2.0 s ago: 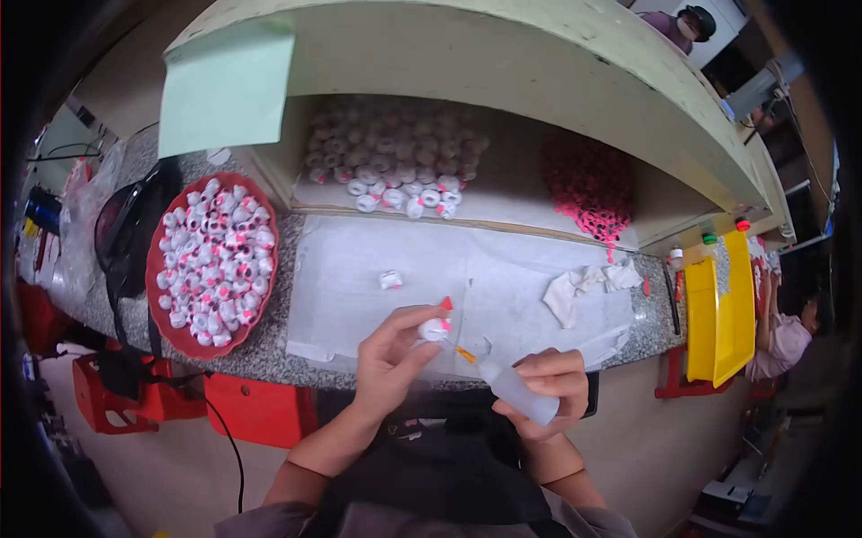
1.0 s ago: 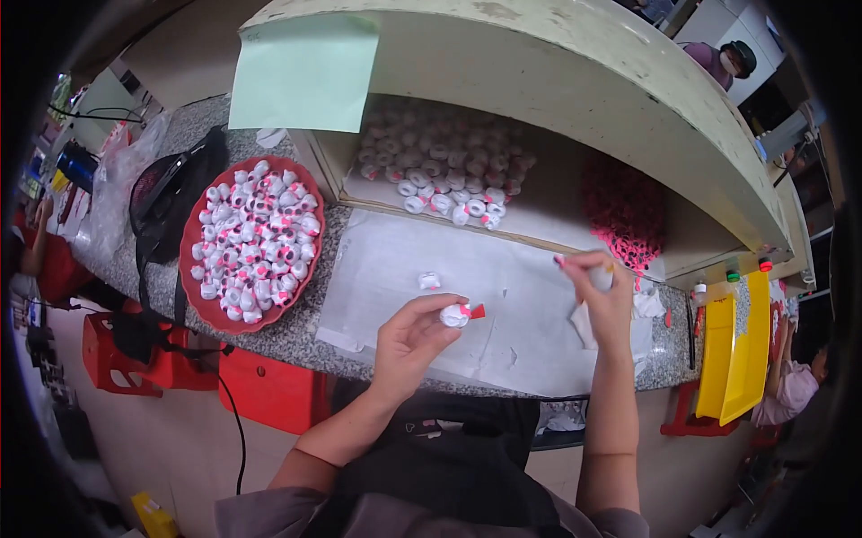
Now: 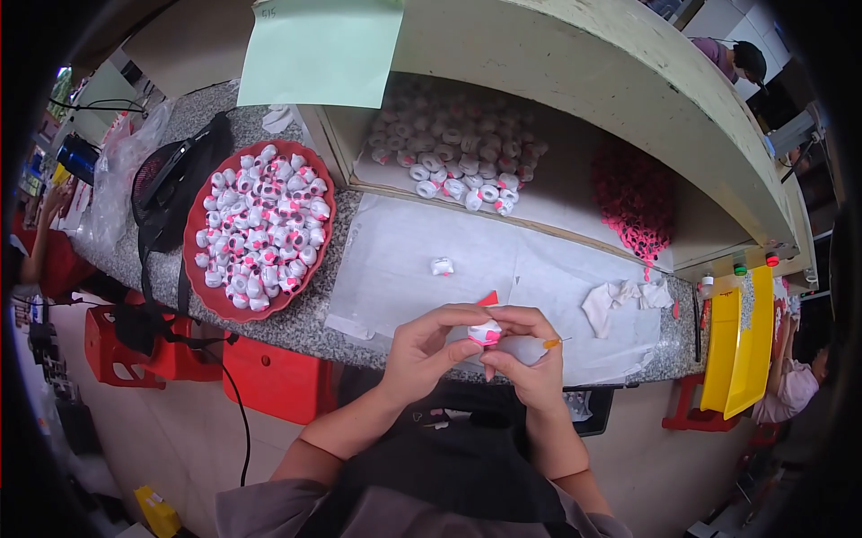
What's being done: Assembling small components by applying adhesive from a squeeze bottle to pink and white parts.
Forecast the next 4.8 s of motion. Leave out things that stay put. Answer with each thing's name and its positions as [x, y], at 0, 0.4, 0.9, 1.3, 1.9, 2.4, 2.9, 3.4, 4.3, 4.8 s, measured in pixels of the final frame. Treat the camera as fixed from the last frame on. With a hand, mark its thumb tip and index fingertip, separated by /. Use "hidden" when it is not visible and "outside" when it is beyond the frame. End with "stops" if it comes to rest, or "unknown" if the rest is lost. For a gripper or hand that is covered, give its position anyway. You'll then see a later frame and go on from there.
translucent glue bottle with orange nozzle: [525, 350] [535, 351] [535, 351] [534, 350] [537, 348] [537, 354] [554, 447] [561, 363] [623, 369] [570, 402]
white toy head with pink bow: [483, 332] [491, 346] [493, 341] [493, 338] [494, 336] [495, 343] [493, 451] hidden hidden hidden
white toy head with pink bow: [442, 266] [442, 266] [442, 266] [442, 266] [442, 266] [442, 266] [442, 266] [442, 266] [508, 325] [510, 331]
left hand: [471, 348]/[481, 320] [480, 359]/[486, 339] [480, 354]/[490, 329] [481, 354]/[489, 327] [481, 350]/[489, 324] [482, 356]/[488, 329] [482, 456]/[493, 452] [293, 249]/[284, 218] [506, 344]/[511, 323] [505, 351]/[508, 314]
right hand: [485, 350]/[497, 324] [488, 360]/[497, 336] [491, 355]/[497, 328] [494, 354]/[499, 328] [495, 350]/[499, 324] [497, 355]/[501, 331] [486, 461]/[489, 439] [530, 363]/[542, 318] [625, 381]/[634, 360] [536, 418]/[586, 399]

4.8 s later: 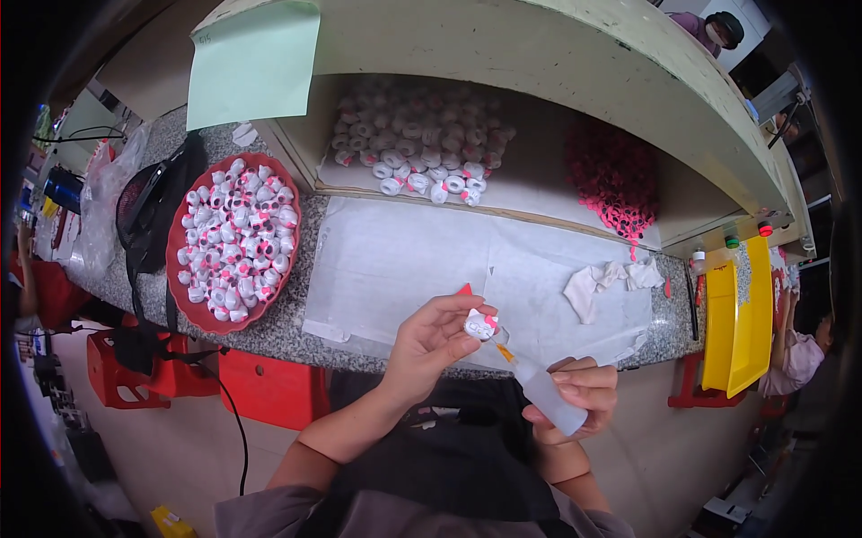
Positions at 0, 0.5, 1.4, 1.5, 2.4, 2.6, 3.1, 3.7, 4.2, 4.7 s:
translucent glue bottle with orange nozzle: [547, 395] [539, 400] [539, 397] [537, 398] [606, 216] [587, 189] [523, 311] [539, 337] [529, 334] [511, 349]
white toy head with pink bow: [481, 324] [481, 326] [482, 331] [483, 333] [431, 291] [433, 301] [480, 324] [463, 320] [472, 330] [473, 341]
tiny pink toy sunglasses: hidden hidden hidden hidden hidden hidden [481, 295] [488, 345] [475, 338] [474, 349]
right hand: [512, 413]/[564, 392] [496, 416]/[549, 399] [504, 409]/[551, 393] [504, 408]/[549, 394] [591, 221]/[601, 203] [579, 197]/[589, 186] [488, 313]/[486, 288] [498, 347]/[507, 340] [486, 340]/[495, 335] [470, 357]/[480, 331]

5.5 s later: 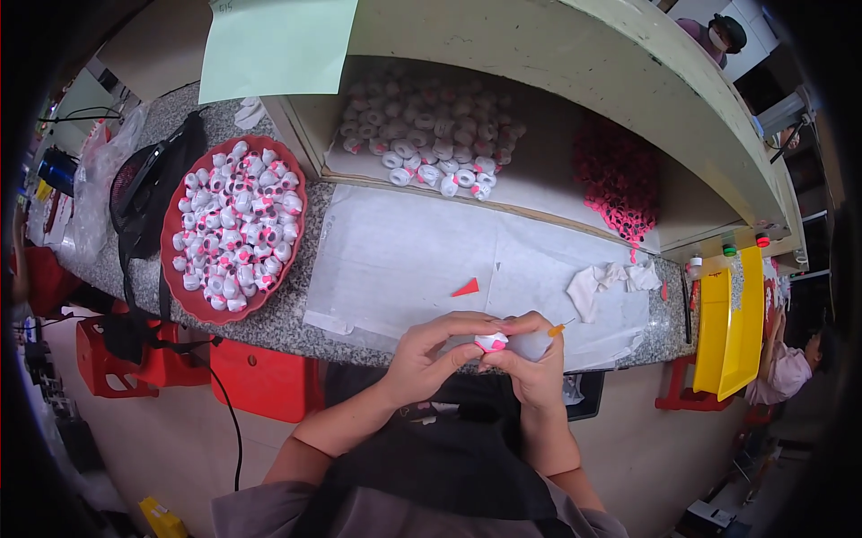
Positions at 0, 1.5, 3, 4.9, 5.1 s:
translucent glue bottle with orange nozzle: [531, 344] [536, 335] [555, 336] [548, 393] [550, 394]
white toy head with pink bow: hidden hidden [473, 279] [493, 322] [489, 321]
left hand: [477, 352]/[491, 331] [292, 252]/[285, 232] [468, 287]/[475, 262] [486, 338]/[488, 303] [483, 337]/[485, 300]
right hand: [489, 354]/[498, 331] [507, 336]/[509, 296] [549, 351]/[553, 329] [514, 409]/[563, 390] [516, 410]/[564, 392]

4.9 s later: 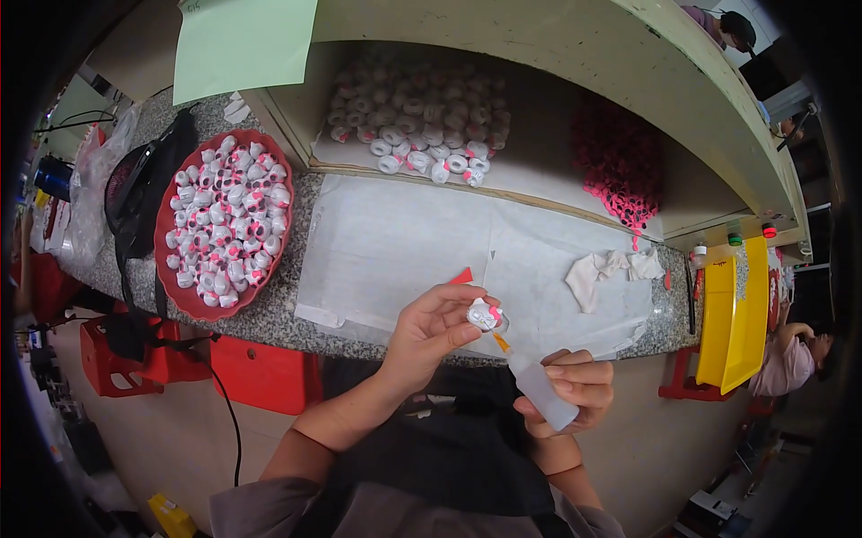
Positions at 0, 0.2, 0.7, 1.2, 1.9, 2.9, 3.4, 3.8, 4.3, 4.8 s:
translucent glue bottle with orange nozzle: [541, 390] [544, 391] [542, 390] [550, 387] [596, 196] [539, 333] [521, 336] stops
white toy head with pink bow: [485, 315] [481, 313] [487, 321] [487, 315] [432, 279] [471, 307] [473, 319] [479, 330] stops
left hand: [477, 331]/[480, 294] [475, 330]/[477, 291] [483, 343]/[486, 304] [479, 335]/[485, 303] [431, 298]/[421, 260] [463, 324]/[466, 295] [465, 337]/[471, 312] [467, 343]/[475, 320] [463, 343]/[471, 318] [462, 339]/[468, 313]
right hand: [506, 407]/[558, 388] [508, 408]/[559, 389] [508, 403]/[560, 388] [513, 401]/[568, 382] [597, 204]/[597, 188] [495, 330]/[500, 325] [482, 337]/[495, 316] [476, 346]/[488, 321] [475, 349]/[486, 326] [479, 340]/[482, 312]

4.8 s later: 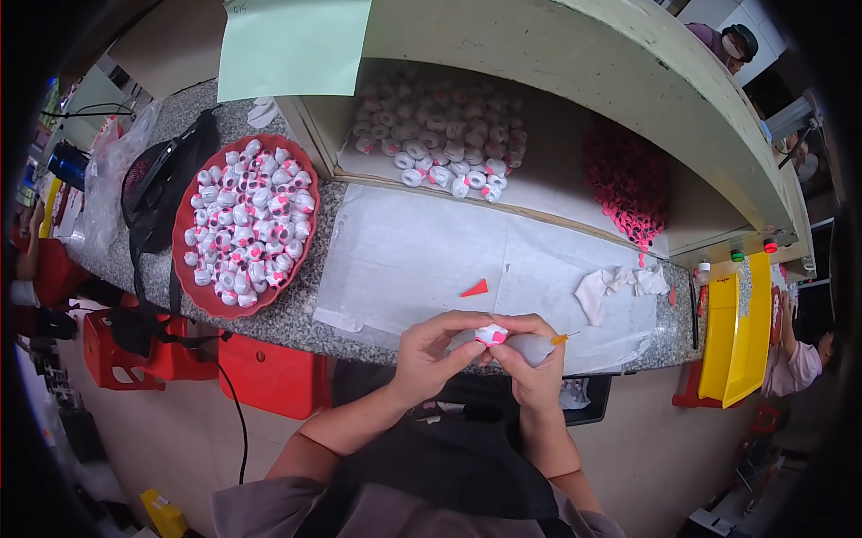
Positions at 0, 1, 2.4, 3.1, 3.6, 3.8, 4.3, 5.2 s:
translucent glue bottle with orange nozzle: [531, 348] [550, 336] [573, 392] [566, 395] [561, 396] [565, 395] [558, 394] [621, 236]
white toy head with pink bow: hidden hidden [504, 320] [505, 325] [507, 326] [507, 325] [508, 331] [484, 288]
left hand: [478, 347]/[484, 322] [240, 235]/[239, 217] [496, 334]/[503, 297] [498, 339]/[505, 306] [499, 341]/[507, 307] [500, 341]/[507, 306] [500, 351]/[511, 318] [473, 305]/[476, 269]
right hand: [493, 349]/[496, 322] [518, 339]/[526, 299] [537, 406]/[593, 390] [532, 411]/[583, 393] [527, 407]/[578, 393] [533, 408]/[582, 394] [524, 407]/[574, 392] [606, 237]/[617, 220]

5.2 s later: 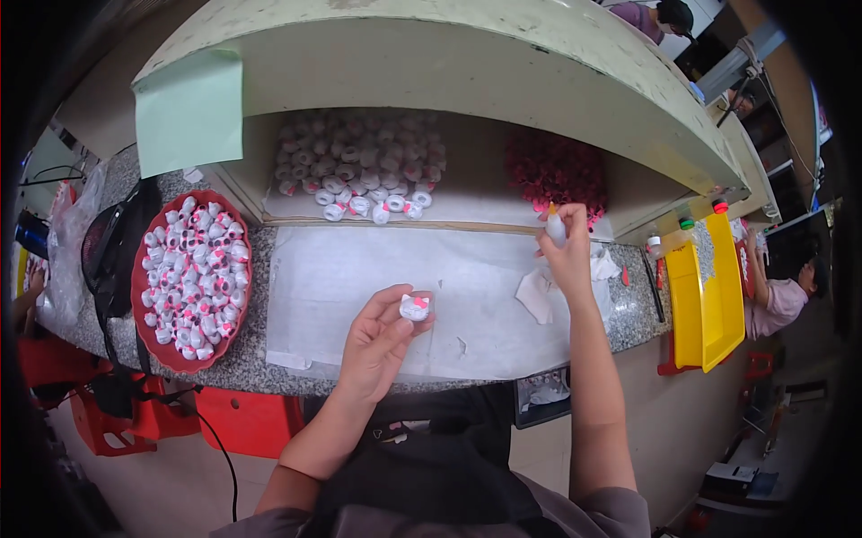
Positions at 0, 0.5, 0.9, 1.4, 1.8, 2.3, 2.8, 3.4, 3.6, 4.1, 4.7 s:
translucent glue bottle with orange nozzle: [556, 229] [535, 207] [547, 200] [533, 214] [490, 319] [485, 330] [484, 327] [451, 240] [442, 247] [479, 280] [501, 340]
white toy head with pink bow: [415, 307] [421, 306] [408, 314] [410, 317] [417, 320] [421, 329] [388, 313] [325, 300] [319, 297] [368, 307] [415, 329]
tiny pink toy sunglasses: hidden hidden hidden [512, 210] [452, 311] [442, 329] [435, 285] [434, 234] [436, 247] [444, 284] [446, 347]
left hand: [406, 325]/[406, 290] [415, 327]/[410, 289] [405, 333]/[402, 297] [406, 335]/[400, 301] [415, 338]/[411, 304] [421, 349]/[417, 313] [387, 331]/[382, 298] [323, 316]/[312, 287] [320, 314]/[310, 286] [363, 324]/[356, 292] [414, 348]/[407, 316]
right hand: [541, 233]/[550, 214] [535, 209]/[533, 192] [534, 203]/[537, 192] [517, 218]/[515, 202] [453, 319]/[455, 309] [447, 329]/[449, 320] [447, 324]/[458, 321] [452, 250]/[446, 233] [445, 258]/[445, 239] [447, 291]/[446, 278] [457, 347]/[463, 337]

